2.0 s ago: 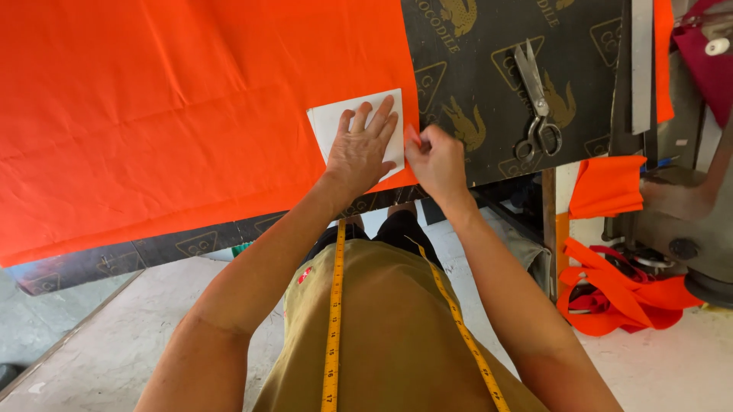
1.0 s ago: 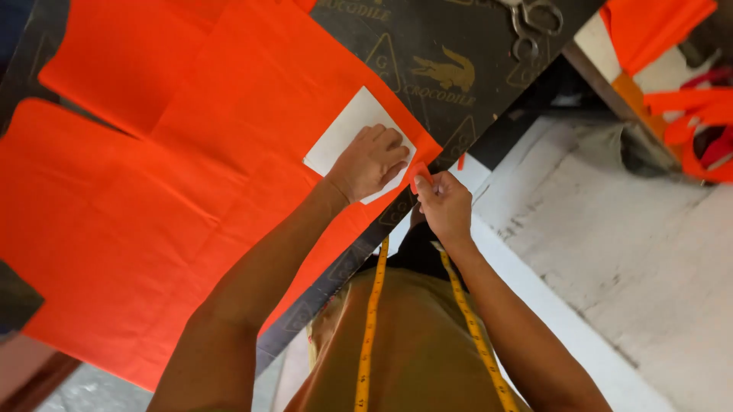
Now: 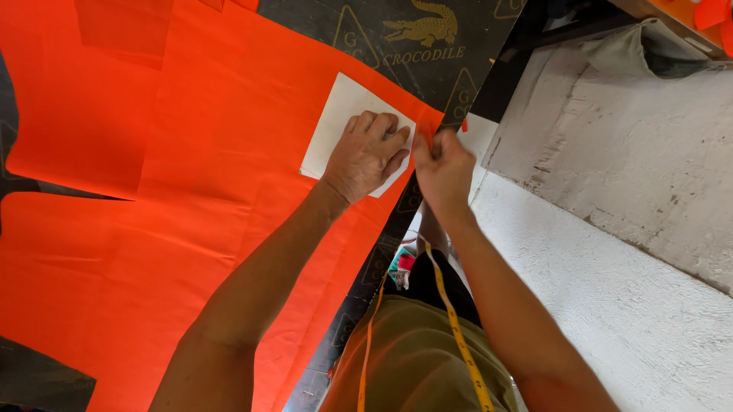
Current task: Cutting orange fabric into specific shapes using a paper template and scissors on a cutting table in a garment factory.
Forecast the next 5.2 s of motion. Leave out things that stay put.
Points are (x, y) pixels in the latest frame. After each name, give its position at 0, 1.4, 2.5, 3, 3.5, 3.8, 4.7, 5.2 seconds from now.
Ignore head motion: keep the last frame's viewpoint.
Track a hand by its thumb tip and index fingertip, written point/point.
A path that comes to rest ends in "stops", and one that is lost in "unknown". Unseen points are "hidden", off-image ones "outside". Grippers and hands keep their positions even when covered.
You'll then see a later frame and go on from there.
orange-pink tailor's chalk: (424, 134) (425, 144) (428, 189) (413, 177) (418, 167) (416, 176) (412, 206) (365, 199)
left hand: (403, 151)/(408, 138) (400, 163)/(405, 139) (394, 169)/(407, 136) (390, 182)/(409, 127) (390, 183)/(409, 126) (388, 184)/(409, 126) (374, 165)/(403, 136) (352, 156)/(400, 142)
right hand: (421, 135)/(426, 151) (422, 150)/(426, 163) (423, 195)/(425, 208) (413, 176)/(418, 197) (419, 163)/(420, 188) (420, 173)/(422, 198) (402, 217)/(407, 219) (374, 198)/(364, 196)

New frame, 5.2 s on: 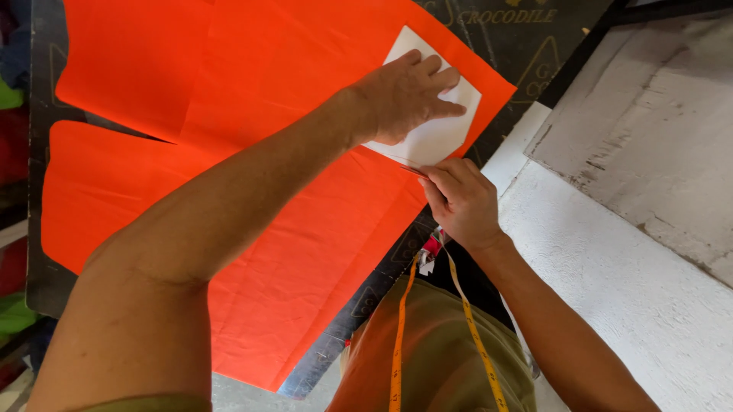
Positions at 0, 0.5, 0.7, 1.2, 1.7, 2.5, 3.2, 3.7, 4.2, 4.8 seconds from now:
orange-pink tailor's chalk: (416, 172) (356, 147) (350, 147) (407, 168) (404, 168) (418, 10) (389, 32) (303, 169) (339, 113) (350, 100)
left hand: (405, 123)/(461, 114) (412, 128)/(460, 114) (407, 135)/(460, 114) (407, 131)/(459, 113) (404, 137)/(459, 114) (444, 100)/(438, 84) (431, 72)/(374, 97) (431, 71)/(372, 96) (426, 50)/(370, 95) (427, 44)/(372, 92)
right hand: (427, 173)/(416, 168) (367, 144)/(362, 141) (353, 140)/(356, 144) (414, 168)/(403, 159) (421, 172)/(414, 174) (429, 18)/outside (394, 32)/(388, 26) (312, 160)/(307, 153) (346, 108)/(339, 103) (360, 91)/(354, 84)

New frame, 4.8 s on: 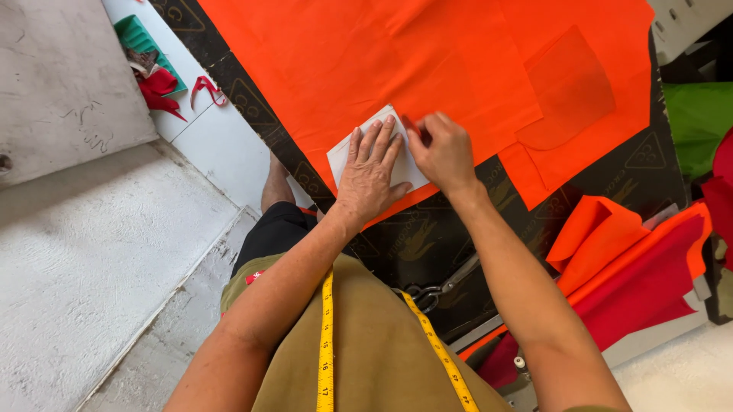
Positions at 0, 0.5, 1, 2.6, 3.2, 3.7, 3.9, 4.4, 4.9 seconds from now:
white paper pocket template: (377, 154) (377, 154) (383, 181) outside stops
orange-pink tailor's chalk: (409, 124) (467, 261) (422, 248) hidden hidden hidden hidden hidden (326, 194)
dark metal ruler: hidden hidden hidden (492, 327) (493, 331) (382, 231) (336, 149) (342, 126) (346, 130)
left hand: (409, 188)/(399, 138) (412, 189)/(402, 138) (370, 171)/(365, 143) (257, 78)/(283, 73) (287, 125)/(309, 113) (326, 107)/(348, 87) (353, 132)/(385, 95) (349, 138)/(392, 101) (346, 139)/(396, 97)
right hand: (410, 134)/(418, 133) (473, 269)/(479, 270) (420, 254)/(423, 249) (448, 358)/(454, 370) (450, 371)/(449, 370) (299, 272)/(317, 270) (267, 205)/(267, 206) (285, 181)/(283, 179) (327, 190)/(332, 185)

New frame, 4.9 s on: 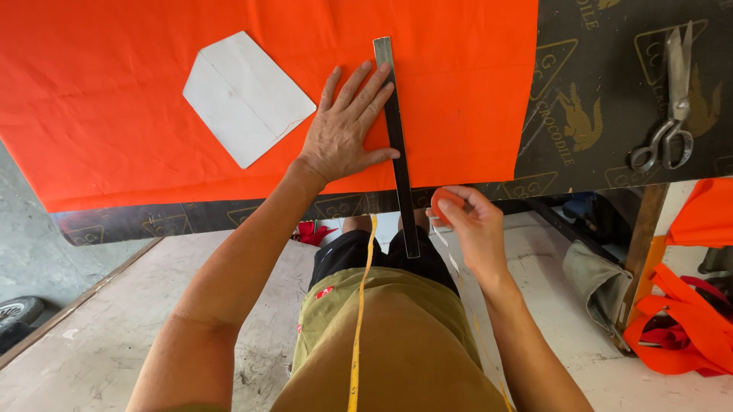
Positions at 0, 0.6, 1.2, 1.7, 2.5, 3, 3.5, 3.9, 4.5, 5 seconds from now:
orange-pink tailor's chalk: (444, 205) (426, 165) (414, 158) (407, 90) (451, 241) (496, 229) (512, 157) (527, 82) (469, 271) (577, 182)
dark metal ruler: (397, 149) (397, 142) (393, 140) (394, 143) (486, 153) (504, 153) (503, 149) (505, 143) (495, 179) (607, 77)
left hand: (405, 156)/(392, 83) (409, 158)/(394, 80) (403, 156)/(392, 78) (400, 156)/(393, 79) (486, 172)/(503, 101) (497, 164)/(509, 87) (491, 162)/(509, 85) (489, 162)/(505, 86) (491, 179)/(500, 105) (411, 222)/(407, 209)
right hand: (440, 202)/(440, 192) (423, 174)/(427, 168) (410, 165)/(416, 169) (402, 93)/(418, 112) (453, 239)/(453, 246) (498, 230)/(498, 228) (509, 161)/(514, 162) (522, 87)/(526, 88) (468, 270)/(470, 264) (580, 183)/(581, 183)

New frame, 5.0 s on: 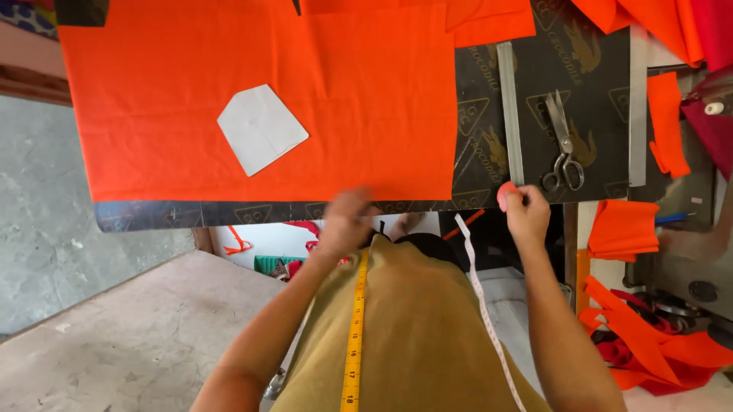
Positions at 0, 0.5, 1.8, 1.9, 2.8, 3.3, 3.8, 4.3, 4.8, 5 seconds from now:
white paper pocket template: (262, 128) (264, 127) (308, 149) (309, 150) (304, 146) (312, 145) (311, 148) (312, 151) stops
dark metal ruler: (511, 117) (507, 101) (512, 121) stops
left hand: (378, 209)/(374, 197) (263, 144)/(229, 147) (273, 160)/(274, 152) (270, 162)/(272, 152) (249, 156)/(264, 146) (271, 160)/(276, 157) stops
right hand: (509, 195)/(511, 196) (501, 183)/(502, 187) (340, 171)/(339, 159) (341, 169)/(343, 155) (355, 169)/(339, 147) (343, 153)/(345, 142) (348, 158)/(345, 150) (351, 160)/(347, 151) stops

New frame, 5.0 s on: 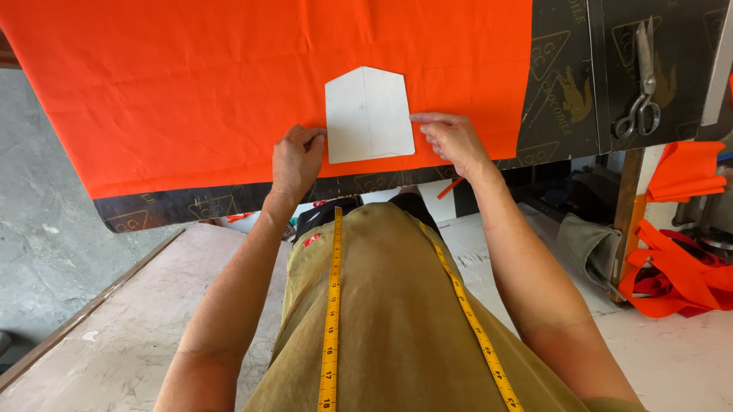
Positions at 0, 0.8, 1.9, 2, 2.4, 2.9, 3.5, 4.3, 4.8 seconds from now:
orange-pink tailor's chalk: hidden hidden (424, 142) (423, 135) (421, 100) (422, 146) (419, 131) outside (376, 57)
left hand: (318, 137)/(325, 134) (319, 136)/(325, 132) (405, 144)/(402, 98) (405, 144)/(402, 98) (405, 143)/(403, 96) (404, 143)/(403, 97) (403, 144)/(400, 94) (407, 139)/(394, 85) (403, 145)/(393, 91)
right hand: (426, 129)/(416, 117) (427, 131)/(418, 120) (417, 145)/(424, 149) (417, 137)/(424, 141) (415, 105)/(425, 104) (417, 148)/(428, 155) (410, 136)/(418, 137) outside (379, 61)/(378, 49)

